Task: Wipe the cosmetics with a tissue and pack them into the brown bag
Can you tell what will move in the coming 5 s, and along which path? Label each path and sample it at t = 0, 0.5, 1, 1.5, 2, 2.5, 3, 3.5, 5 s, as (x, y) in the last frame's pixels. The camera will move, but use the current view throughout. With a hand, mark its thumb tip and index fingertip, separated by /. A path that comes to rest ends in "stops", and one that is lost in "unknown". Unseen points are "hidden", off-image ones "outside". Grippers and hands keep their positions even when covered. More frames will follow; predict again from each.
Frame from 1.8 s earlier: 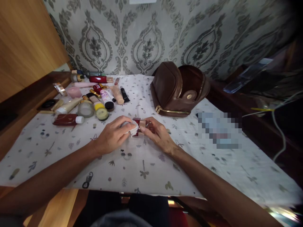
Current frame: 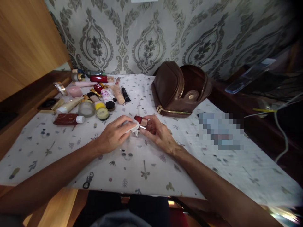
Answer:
left hand: (128, 128)/(138, 126) (129, 130)/(141, 127) (130, 129)/(140, 126) (128, 126)/(137, 122) (129, 129)/(139, 124) (129, 129)/(139, 124) (128, 129)/(139, 123) (130, 130)/(141, 125) (132, 129)/(140, 119)
right hand: (139, 130)/(142, 119) (143, 123)/(146, 127) (139, 131)/(142, 124) (140, 136)/(139, 120) (140, 128)/(141, 122) (140, 132)/(142, 114) (140, 130)/(143, 119) (145, 122)/(145, 121) (147, 124)/(146, 115)

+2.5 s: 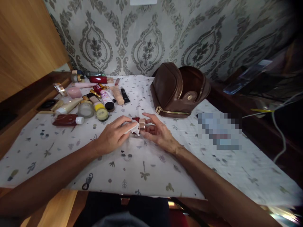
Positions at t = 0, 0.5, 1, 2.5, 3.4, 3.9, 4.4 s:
red jar with rose-gold lid: (140, 125) (140, 123) (142, 122) (141, 120) (192, 86) hidden hidden
right hand: (140, 133)/(141, 115) (139, 130)/(142, 120) (144, 123)/(145, 121) (146, 125)/(145, 116) (189, 93)/(193, 83) (174, 74)/(177, 72) (171, 80)/(174, 78)

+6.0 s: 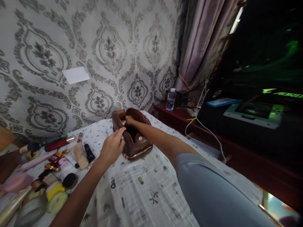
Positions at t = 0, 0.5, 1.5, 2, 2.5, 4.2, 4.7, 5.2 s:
white tissue: hidden hidden hidden hidden hidden hidden (48, 188) (67, 204)
frosted jar with gold lid: (32, 154) (32, 154) (32, 154) (32, 154) (32, 154) (25, 151) (76, 159) (94, 188)
left hand: (120, 140)/(127, 128) (112, 152)/(113, 136) (94, 200)/(96, 206) (96, 198)/(99, 199) (94, 200)/(97, 203) (36, 148)/(27, 153) (57, 166)/(63, 166) (71, 214)/(71, 191)

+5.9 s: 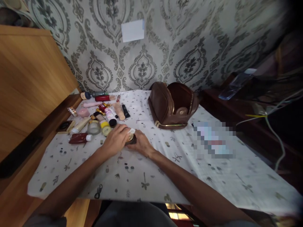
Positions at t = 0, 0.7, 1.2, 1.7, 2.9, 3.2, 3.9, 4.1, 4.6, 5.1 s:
white tissue: (131, 132) (122, 143) (133, 143) (125, 129) (117, 141) hidden hidden hidden (116, 138) (116, 136)
frosted jar with gold lid: (131, 137) (129, 137) (129, 137) (127, 140) (125, 139) (123, 138) (125, 137) stops
left hand: (129, 133)/(131, 133) (122, 143)/(120, 147) (129, 143)/(131, 142) (122, 128)/(124, 126) (123, 136)/(126, 137) (127, 145)/(128, 140) (128, 142)/(125, 144) (127, 142)/(123, 141) (126, 141)/(123, 135) (116, 140)/(118, 125)
right hand: (126, 144)/(127, 135) (125, 146)/(126, 133) (126, 144)/(125, 134) (126, 147)/(125, 136) (128, 140)/(128, 132) (126, 145)/(127, 130) (125, 143)/(128, 128) (125, 145)/(128, 130) (126, 142)/(128, 132) (129, 138)/(129, 128)

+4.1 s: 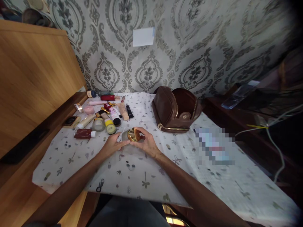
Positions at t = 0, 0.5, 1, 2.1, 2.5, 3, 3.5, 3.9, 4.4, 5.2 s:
white tissue: hidden (121, 136) (120, 134) (129, 133) (128, 134) (129, 133) (122, 135) (120, 141) (133, 137) (147, 140)
frosted jar with gold lid: (130, 136) (130, 135) (131, 135) (133, 137) (133, 135) (133, 135) (128, 138) (128, 137) (147, 128) (179, 99)
left hand: (131, 140)/(127, 139) (130, 140)/(127, 133) (120, 138)/(123, 124) (124, 136)/(128, 131) (124, 138)/(128, 130) (124, 138)/(128, 130) (122, 130)/(123, 134) (124, 131)/(123, 136) (138, 130)/(137, 132) (150, 135)/(145, 141)
right hand: (129, 143)/(132, 129) (131, 140)/(132, 131) (133, 137)/(133, 127) (130, 141)/(132, 130) (132, 139)/(132, 129) (132, 138)/(134, 128) (131, 145)/(130, 131) (128, 147)/(129, 129) (145, 136)/(146, 120) (174, 104)/(173, 101)

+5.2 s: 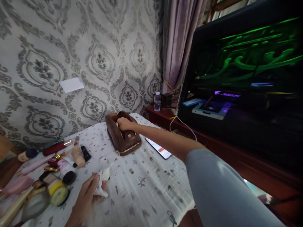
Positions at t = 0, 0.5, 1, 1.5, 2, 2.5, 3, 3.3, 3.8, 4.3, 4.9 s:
white tissue: (102, 182) (103, 183) (103, 182) (101, 185) (96, 190) (95, 193) (95, 193) (90, 192) (26, 220) (53, 192) (79, 164)
frosted jar with gold lid: (36, 201) (36, 201) (36, 201) (36, 201) (36, 201) (36, 201) (36, 201) (36, 201) (40, 200) (40, 194) (90, 161)
left hand: (102, 175)/(104, 184) (101, 175)/(103, 183) (103, 174)/(106, 184) (102, 175)/(102, 186) (96, 175)/(100, 182) (95, 178)/(96, 187) (96, 178)/(97, 186) (89, 177)/(92, 184) (33, 191)/(38, 185) (41, 185)/(39, 182) (88, 159)/(87, 153)
right hand: (118, 128)/(118, 126) (117, 127)/(118, 124) (115, 114)/(117, 116) (99, 147)/(112, 152) (85, 167)/(99, 172) (90, 170)/(102, 177) (90, 170)/(102, 177) (90, 170)/(102, 178) (89, 170)/(100, 179) (87, 173)/(99, 181) (89, 170)/(90, 169)

